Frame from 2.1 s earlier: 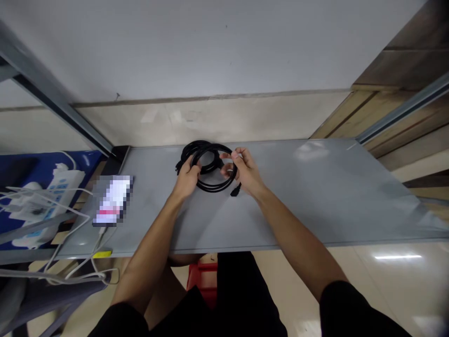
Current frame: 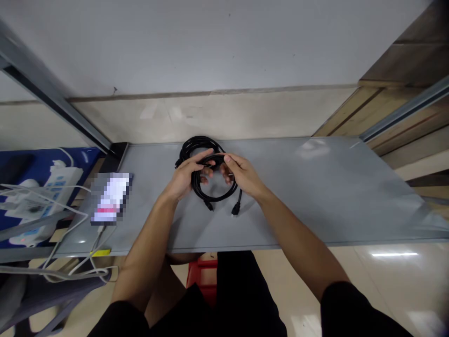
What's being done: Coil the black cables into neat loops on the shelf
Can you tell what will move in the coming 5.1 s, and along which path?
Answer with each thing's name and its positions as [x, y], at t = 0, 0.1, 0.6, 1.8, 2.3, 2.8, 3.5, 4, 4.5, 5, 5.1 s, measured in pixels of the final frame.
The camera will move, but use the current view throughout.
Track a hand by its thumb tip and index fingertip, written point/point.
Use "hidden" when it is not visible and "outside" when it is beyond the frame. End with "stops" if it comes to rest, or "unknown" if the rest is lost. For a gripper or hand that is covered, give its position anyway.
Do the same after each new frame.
black HDMI cable: [215, 179] [222, 173] [232, 165] [228, 171] [254, 153] stops
black HDMI cable: [200, 151] [200, 151] [200, 151] [200, 151] [200, 151] [198, 154] [225, 166] [216, 175] [212, 185] stops
left hand: [202, 168]/[215, 154] [206, 173]/[217, 159] [216, 163]/[202, 179] [213, 164]/[215, 154] [204, 171]/[198, 161] [201, 167]/[195, 163] [225, 186]/[221, 165] [195, 155]/[196, 148] [218, 166]/[218, 162] [216, 167]/[213, 163] [216, 166]/[213, 163]
right hand: [222, 154]/[216, 157] [229, 148]/[223, 153] [240, 139]/[244, 159] [238, 144]/[240, 158] [265, 140]/[260, 146] unknown

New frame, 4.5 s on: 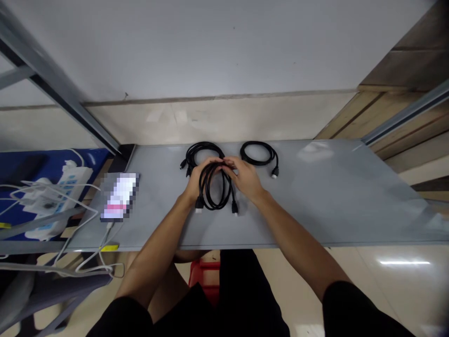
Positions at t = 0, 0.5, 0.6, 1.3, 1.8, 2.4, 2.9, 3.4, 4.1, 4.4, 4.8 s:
black HDMI cable: [216, 184] [214, 184] [215, 184] [203, 176] [221, 186] [216, 178] [209, 172] [212, 178] [212, 188] [224, 168] [220, 175]
left hand: [222, 166]/[222, 163] [220, 168]/[217, 164] [220, 167]/[217, 164] [203, 154]/[198, 143] [222, 167]/[225, 162] [197, 149]/[198, 146] [185, 143]/[188, 146] [212, 155]/[210, 157] [211, 173]/[216, 153] [202, 159]/[206, 150] [203, 173]/[210, 161]
right hand: [220, 166]/[219, 162] [224, 163]/[221, 165] [221, 168]/[217, 167] [233, 154]/[234, 156] [223, 165]/[216, 166] [231, 158]/[227, 157] [260, 140]/[248, 146] unknown

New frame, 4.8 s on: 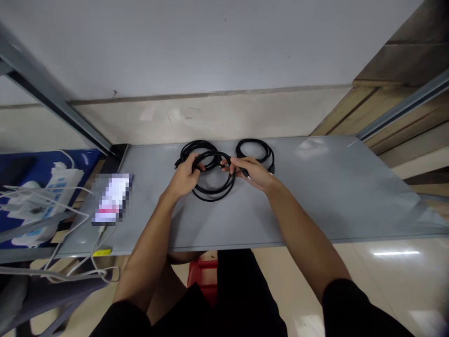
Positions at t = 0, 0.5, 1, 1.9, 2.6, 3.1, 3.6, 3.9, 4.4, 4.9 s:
black HDMI cable: [214, 175] [204, 165] [225, 170] [215, 177] [222, 169] [219, 174] [203, 161] [207, 163] [215, 169] [213, 172]
left hand: [197, 173]/[205, 160] [189, 171]/[188, 163] [208, 168]/[202, 175] [212, 165]/[211, 167] [212, 149]/[215, 161] [213, 153]/[211, 153] [182, 143]/[184, 143] [190, 144]/[192, 142] [201, 149]/[203, 149] [201, 157]/[206, 149]
right hand: [229, 158]/[232, 174] [242, 147]/[239, 157] [233, 145]/[230, 152] [217, 165]/[223, 165] [236, 139]/[235, 162] [232, 145]/[227, 155] [222, 155]/[222, 156] [224, 154]/[224, 156] [229, 152]/[220, 145] [221, 154]/[219, 150]

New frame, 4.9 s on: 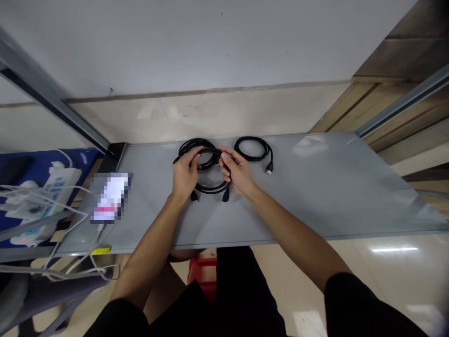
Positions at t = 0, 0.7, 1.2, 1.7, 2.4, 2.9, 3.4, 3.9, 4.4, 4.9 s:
black HDMI cable: [211, 170] [212, 176] [213, 172] [210, 170] [215, 170] [222, 168] [218, 165] [207, 153] [211, 153] [216, 156]
left hand: [199, 155]/[204, 147] [205, 159]/[205, 158] [200, 156]/[205, 152] [192, 154]/[193, 147] [208, 153]/[208, 147] [218, 164]/[214, 162] [208, 161]/[206, 162] [197, 160]/[197, 156] [201, 160]/[200, 157] [208, 160]/[203, 151]
right hand: [218, 152]/[217, 148] [212, 158]/[220, 164] [218, 151]/[221, 160] [216, 151]/[218, 159] [224, 150]/[225, 154] [235, 138]/[235, 161] [233, 141]/[224, 153] [223, 156]/[221, 156] [229, 142]/[229, 159] [233, 143]/[233, 156]

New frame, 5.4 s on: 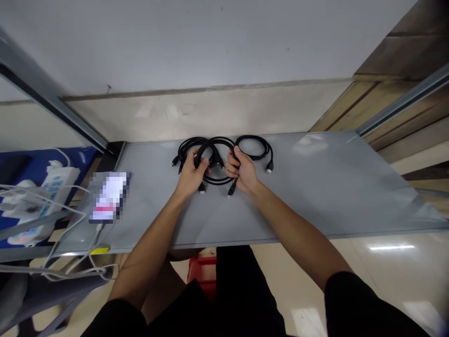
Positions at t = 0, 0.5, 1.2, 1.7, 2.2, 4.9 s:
black HDMI cable: [217, 160] [222, 161] [252, 142] stops
black HDMI cable: [197, 152] [197, 152] [197, 152] [197, 152] [198, 153] [205, 174]
left hand: [208, 157]/[206, 153] [209, 166]/[208, 163] [205, 163]/[209, 163] [200, 161]/[205, 160] [189, 159]/[189, 158] [188, 146]/[196, 151]
right hand: [233, 140]/[230, 153] [228, 149]/[236, 158] [257, 135]/[259, 136] [260, 140]/[262, 139] [233, 136]/[229, 137] [218, 153]/[213, 155]

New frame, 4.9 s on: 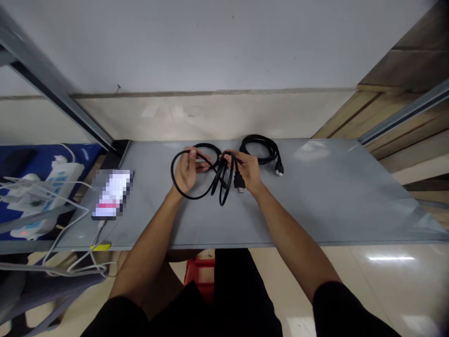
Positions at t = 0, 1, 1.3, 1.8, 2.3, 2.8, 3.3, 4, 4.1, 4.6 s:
black HDMI cable: [209, 175] [215, 173] [200, 170] [206, 178] [201, 175] [204, 185] [214, 166] [213, 167] [213, 167] [212, 179]
left hand: [194, 148]/[200, 153] [195, 147]/[195, 148] [157, 133]/[165, 141] [211, 154]/[209, 160] [210, 161]/[210, 155] [210, 169]/[212, 166] [202, 165]/[200, 160] [206, 156]/[202, 154] [208, 151]/[204, 147] [204, 153]/[207, 157]
right hand: [222, 155]/[218, 157] [234, 147]/[230, 143] [270, 134]/[261, 147] [226, 151]/[229, 163] [210, 176]/[215, 175] [222, 174]/[230, 183] [222, 158]/[228, 173] [229, 151]/[236, 168] [230, 150]/[237, 172] [215, 161]/[222, 172]

